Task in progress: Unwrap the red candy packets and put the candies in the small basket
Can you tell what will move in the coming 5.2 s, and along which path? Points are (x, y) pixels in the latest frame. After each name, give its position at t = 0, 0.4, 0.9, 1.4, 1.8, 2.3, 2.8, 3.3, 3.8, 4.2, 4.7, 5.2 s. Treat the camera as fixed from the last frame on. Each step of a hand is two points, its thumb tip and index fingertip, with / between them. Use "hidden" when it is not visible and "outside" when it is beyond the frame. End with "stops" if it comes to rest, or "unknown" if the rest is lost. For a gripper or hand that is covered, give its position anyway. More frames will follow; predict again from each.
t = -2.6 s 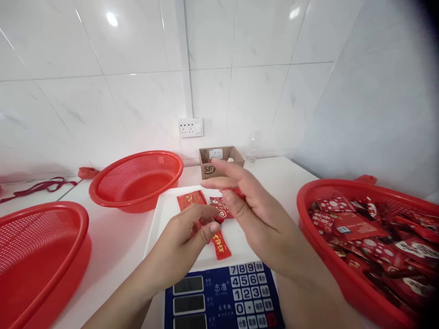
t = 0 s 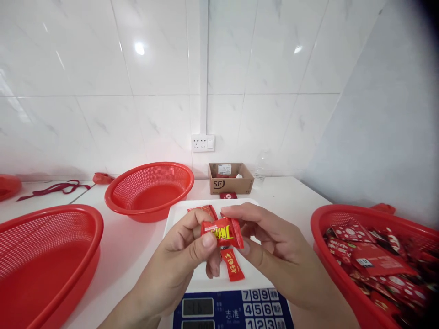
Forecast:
red candy packet with yellow lettering: (222, 233) (221, 240) (227, 243) (228, 234) (254, 252) stops
square orange-red candy packet: (203, 211) (203, 211) (203, 211) (203, 211) (203, 211) (203, 211) (203, 211) (203, 211) (215, 218) (212, 216) (194, 215) (163, 214)
small red and black candy packet: hidden hidden hidden hidden (231, 238) (231, 238) (231, 238) (231, 238) (231, 238) (231, 238) (231, 238) (238, 234)
left hand: (215, 229)/(213, 240) (229, 248)/(216, 247) (221, 239)/(225, 267) (225, 228)/(224, 247) (239, 278)/(250, 255) (249, 292)/(247, 261) (256, 262)/(261, 247) (236, 231)/(229, 212) (211, 224)/(211, 209) (209, 214)/(206, 207) (178, 189)/(176, 180) (236, 263)/(236, 235)
right hand: (231, 240)/(224, 214) (231, 237)/(235, 254) (230, 226)/(240, 266) (232, 216)/(242, 236) (241, 216)/(234, 212) (254, 211)/(244, 201) (265, 213)/(252, 204) (269, 215)/(255, 206) (267, 218)/(252, 210) (265, 219)/(248, 210) (266, 221)/(250, 212) (258, 224)/(241, 211)

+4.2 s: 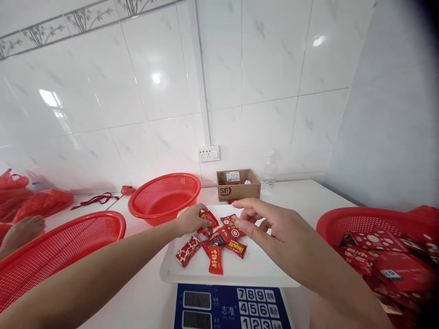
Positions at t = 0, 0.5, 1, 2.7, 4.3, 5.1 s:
square orange-red candy packet: (209, 218) (189, 215) (160, 212) hidden hidden hidden
small red and black candy packet: (217, 239) (217, 239) (226, 231) hidden hidden hidden
red plastic mesh basket: (60, 256) (60, 256) (60, 256) (60, 256) (116, 239) (140, 215)
left hand: (211, 218)/(210, 212) (183, 195)/(182, 188) (232, 262)/(234, 237) (232, 220)/(231, 212) (109, 249)/(121, 221) (168, 223)/(170, 204)
right hand: (240, 216)/(229, 210) (241, 218)/(230, 211) (235, 221)/(224, 211) (235, 223)/(225, 214) (223, 230)/(216, 218) unknown

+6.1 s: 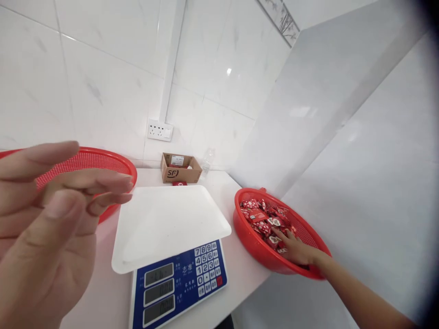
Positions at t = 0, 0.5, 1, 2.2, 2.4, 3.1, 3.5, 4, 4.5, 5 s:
dark red candy packet with white circle: hidden hidden hidden (178, 220) (169, 232) (169, 232) (169, 232) (169, 232) (169, 232) hidden
red candy packet with blue logo: hidden hidden hidden (178, 201) (175, 208) (167, 203) stops
dark red candy packet with checkered ends: hidden hidden (242, 201) (196, 224) (196, 229) (197, 226) stops
right hand: (276, 243)/(273, 232) (286, 225)/(287, 223) (230, 198)/(230, 195) (181, 205)/(180, 196) (175, 212)/(172, 203) (266, 213)/(265, 207) (276, 229)/(275, 225) (265, 208)/(264, 202) (199, 219)/(193, 201) (270, 234)/(267, 227)

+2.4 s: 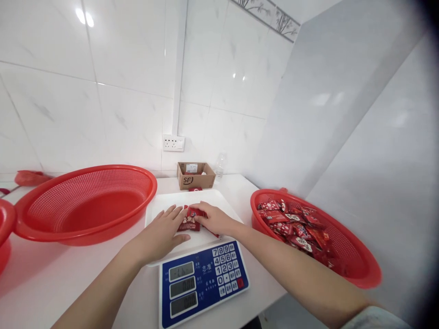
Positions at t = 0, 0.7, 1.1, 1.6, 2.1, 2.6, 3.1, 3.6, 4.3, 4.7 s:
dark red candy packet with white circle: (190, 225) (190, 225) (190, 225) (190, 225) (190, 225) hidden hidden hidden hidden (175, 226)
red candy packet with blue logo: (193, 212) (184, 207) stops
dark red candy packet with white circle: hidden hidden hidden hidden hidden hidden hidden (213, 208) (191, 216) (192, 213)
left hand: (188, 234)/(190, 211) (187, 235)/(190, 229) (199, 241)/(201, 216) (187, 234)/(192, 215) (188, 233)/(191, 212) (196, 243)/(204, 233) (195, 243)/(205, 234) (192, 245)/(202, 237) (177, 238)/(184, 232) (173, 229)/(182, 227)
right hand: (192, 215)/(189, 207) (286, 213)/(284, 208) (302, 231)/(301, 228) (284, 209)/(282, 202) (215, 220)/(207, 204) (294, 237)/(291, 229) (299, 224)/(298, 221) (216, 212)/(211, 204) (202, 229)/(196, 213) (207, 216)/(200, 203)

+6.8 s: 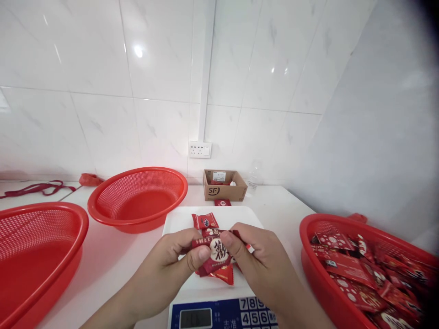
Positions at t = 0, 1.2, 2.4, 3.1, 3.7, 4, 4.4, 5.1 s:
dark red candy packet with white circle: (217, 250) (140, 211) stops
shiny red and gold candy packet: (224, 272) (224, 272) (211, 239) (209, 249) (217, 240) (213, 242) (222, 230) (205, 254)
left hand: (215, 248)/(208, 272) (202, 244)/(207, 230) (214, 245)/(199, 240) (210, 239)/(199, 258) (220, 257)/(223, 269) (215, 255)/(220, 266) (197, 238)/(205, 223) (203, 243)/(194, 209)
right hand: (223, 228)/(244, 259) (223, 232)/(213, 233) (214, 239)/(214, 250) (208, 250)/(212, 264) (214, 247)/(212, 266) (221, 248)/(211, 268) (225, 235)/(224, 254) (227, 223)/(215, 231)

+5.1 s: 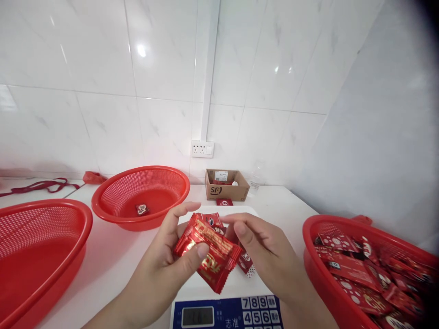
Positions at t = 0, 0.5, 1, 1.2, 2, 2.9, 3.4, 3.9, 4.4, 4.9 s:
shiny red and gold candy packet: (208, 251) (220, 249) (220, 245) (219, 248) (217, 239) (218, 244) (159, 193) hidden hidden hidden
dark red candy packet with white circle: (216, 234) (216, 234) (216, 234) (216, 234) (216, 234) (216, 234) (216, 234) (225, 235) (231, 231) (315, 251)
left hand: (207, 240)/(198, 208) (226, 255)/(228, 252) (223, 256)/(231, 262) (221, 254)/(229, 259) (224, 257)/(227, 266) (221, 247)/(229, 267) (160, 187)/(173, 190) (219, 245)/(227, 233) (219, 230)/(225, 223) (277, 245)/(272, 232)
right hand: (230, 221)/(218, 229) (224, 229)/(241, 258) (222, 252)/(221, 265) (212, 252)/(221, 275) (217, 240)/(223, 268) (215, 242)/(216, 254) (227, 221)/(222, 212) (256, 212)/(247, 203) (275, 214)/(262, 204) (269, 224)/(297, 254)

